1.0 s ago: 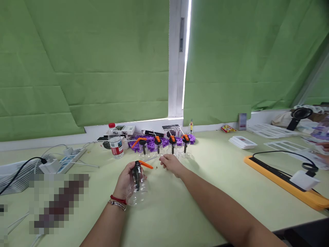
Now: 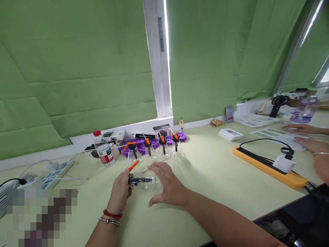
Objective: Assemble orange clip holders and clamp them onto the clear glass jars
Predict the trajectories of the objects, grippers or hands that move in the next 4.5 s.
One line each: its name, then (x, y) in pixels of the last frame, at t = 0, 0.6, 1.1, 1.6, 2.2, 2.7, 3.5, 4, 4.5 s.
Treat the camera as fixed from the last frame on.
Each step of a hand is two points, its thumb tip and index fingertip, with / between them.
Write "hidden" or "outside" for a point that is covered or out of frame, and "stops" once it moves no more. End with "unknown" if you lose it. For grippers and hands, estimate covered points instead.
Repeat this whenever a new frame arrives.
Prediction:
clear glass jar: (149, 183) (152, 182) (150, 186) (161, 164) (201, 146) (198, 149) stops
black cap with metal spout: (131, 180) (133, 180) (133, 180) (119, 180) (125, 179) (127, 179) (138, 169) (145, 176) (147, 178)
orange lever handle: (134, 165) (135, 165) (136, 167) (118, 166) (128, 164) (131, 164) (135, 172) (143, 170) (143, 171)
black pump tube: (144, 180) (147, 180) (147, 182) (132, 172) (139, 175) (142, 180) (146, 183) (151, 187) (152, 187)
left hand: (132, 168)/(131, 181) (130, 170)/(132, 179) (130, 171)/(132, 181) (116, 169)/(120, 179) (126, 168)/(127, 178) (126, 167)/(128, 180) (154, 192)/(137, 162) (155, 192)/(146, 170) (155, 190)/(146, 172)
right hand: (149, 203)/(149, 168) (157, 172)/(153, 168) (155, 176)/(153, 170) (170, 167)/(166, 158) (196, 151)/(208, 150) (184, 150)/(196, 136) (149, 181)/(147, 192) (147, 184)/(151, 193) (147, 184)/(152, 191)

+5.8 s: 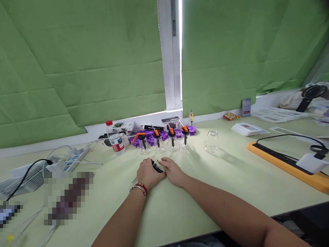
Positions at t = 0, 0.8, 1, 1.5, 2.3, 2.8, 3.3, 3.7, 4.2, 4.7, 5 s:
black cap with metal spout: (154, 164) (149, 164) (143, 164) (140, 165) (138, 166) stops
black pump tube: (159, 169) (157, 170) (154, 172) (151, 174) (169, 164) (170, 165) (172, 161) (166, 160) stops
left hand: (163, 170)/(154, 163) (163, 172)/(148, 159) (162, 174)/(148, 161) (157, 177)/(147, 170) (157, 168)/(153, 159) (164, 170)/(165, 172) (163, 169)/(165, 171) (162, 169)/(165, 170) (161, 169)/(164, 171) (159, 170)/(162, 168) (159, 170)/(162, 169)
right hand: (164, 168)/(155, 167) (169, 171)/(163, 164) (168, 172)/(163, 172) (159, 170)/(153, 164) (170, 165)/(168, 165) (171, 165)/(168, 165) (173, 160)/(171, 159) (167, 160)/(167, 161) (166, 169)/(165, 171) (170, 154)/(167, 152) (168, 154)/(167, 152)

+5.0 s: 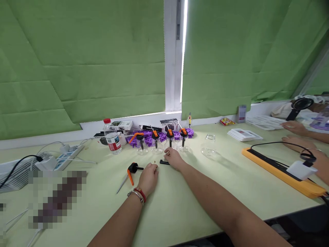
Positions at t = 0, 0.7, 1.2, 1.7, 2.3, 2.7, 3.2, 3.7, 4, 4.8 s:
black cap with metal spout: (134, 167) (134, 167) (134, 167) (138, 167) (145, 166) (152, 167) (152, 170) (155, 182) (155, 183) (148, 176)
orange lever handle: (130, 177) (130, 177) (130, 177) (130, 177) (140, 179) (148, 179) (148, 182) (145, 193) (143, 194) (137, 185)
left hand: (156, 172)/(159, 170) (167, 176)/(169, 169) (166, 175)/(168, 168) (151, 164)/(151, 161) (147, 171)/(146, 167) (153, 175)/(153, 166) (156, 176)/(157, 168) (158, 190)/(160, 183) (156, 187)/(158, 182) (148, 171)/(150, 176)
right hand: (165, 156)/(164, 153) (166, 156)/(165, 153) (167, 159)/(165, 156) (168, 155)/(167, 157) (155, 165)/(154, 165) (158, 168)/(155, 163) (153, 166)/(154, 169) (154, 172)/(160, 177) (156, 178)/(162, 179) (153, 179)/(154, 178)

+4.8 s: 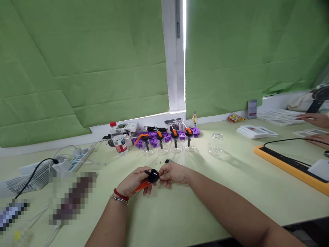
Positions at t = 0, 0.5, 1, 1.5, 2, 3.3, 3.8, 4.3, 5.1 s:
clear glass jar: (189, 145) (189, 145) (189, 145) (189, 145) (189, 145) (189, 146) (177, 155) (141, 198) (139, 193)
black cap with metal spout: (153, 176) (136, 162) (137, 163) (151, 162) (162, 146) (120, 171) (115, 175) stops
orange lever handle: (142, 186) (133, 174) (135, 173) (145, 175) (139, 167) (139, 165) (139, 165) hidden hidden
black pump head with orange lever: (189, 132) (189, 132) (189, 132) (189, 132) (189, 132) (189, 132) (172, 141) (138, 167) (140, 165)
left hand: (153, 172)/(156, 177) (133, 159)/(136, 161) (138, 159)/(137, 162) (151, 170)/(151, 162) (144, 166)/(141, 169) (124, 164)/(114, 167) (149, 161)/(135, 148) (143, 170)/(147, 159) (140, 164)/(147, 159)
right hand: (159, 179)/(160, 179) (159, 174)/(155, 173) (155, 170)/(153, 169) (156, 164)/(157, 166) (166, 150)/(166, 150) (185, 146)/(193, 139) (171, 163)/(179, 149) (163, 146)/(163, 157) (159, 152)/(161, 158)

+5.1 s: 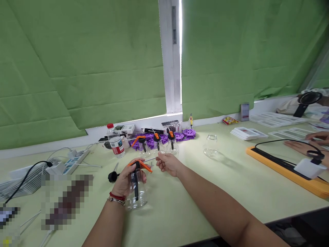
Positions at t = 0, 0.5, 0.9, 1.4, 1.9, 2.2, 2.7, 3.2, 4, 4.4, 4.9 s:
clear glass jar: (136, 194) (136, 195) (135, 195) (134, 193) (135, 186) (136, 183) (154, 177) (162, 176) (159, 172) (159, 173) (163, 170)
black pump head with orange lever: (137, 167) (137, 167) (138, 167) (136, 166) (129, 165) (128, 164) (138, 169) (144, 169) (142, 169) (143, 169) (143, 171)
left hand: (137, 165)/(144, 160) (138, 165)/(144, 161) (137, 165)/(144, 161) (134, 163)/(143, 159) (127, 160)/(137, 159) (126, 159)/(133, 157) (138, 159)/(139, 167) (145, 160)/(144, 169) (139, 159)/(142, 167) (142, 159)/(143, 168) (142, 159)/(141, 170)
right hand: (156, 153)/(158, 160) (156, 156)/(158, 159) (156, 158)/(159, 159) (157, 157)/(158, 158) (159, 170)/(157, 172) (153, 164)/(154, 169) (151, 169)/(155, 169) (161, 184)/(162, 164) (163, 175)/(162, 159) (162, 185)/(160, 164) (168, 177)/(161, 179)

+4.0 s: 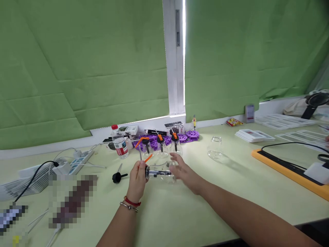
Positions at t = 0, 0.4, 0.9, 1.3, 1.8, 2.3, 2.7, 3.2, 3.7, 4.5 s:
clear glass jar: (164, 174) (164, 175) (169, 173) (198, 157) (197, 147) stops
black pump head with orange lever: (147, 170) (148, 171) (147, 173) (139, 168) (141, 169) (144, 170) (147, 167) (149, 162) (156, 166) (155, 169)
left hand: (144, 161)/(147, 169) (146, 161)/(148, 170) (146, 160)/(145, 172) (136, 159)/(137, 167) (139, 159)/(140, 168) (144, 160)/(142, 168) (145, 162)/(145, 161) (162, 176)/(148, 156) (166, 184)/(157, 160) (165, 180)/(155, 168)
right hand: (168, 177)/(166, 160) (167, 188)/(164, 166) (173, 179)/(165, 181) (192, 163)/(199, 152) (193, 152)/(202, 144) (174, 162)/(177, 148) (161, 174)/(158, 177) (159, 171)/(159, 177) (161, 171)/(161, 177) (163, 175)/(160, 177)

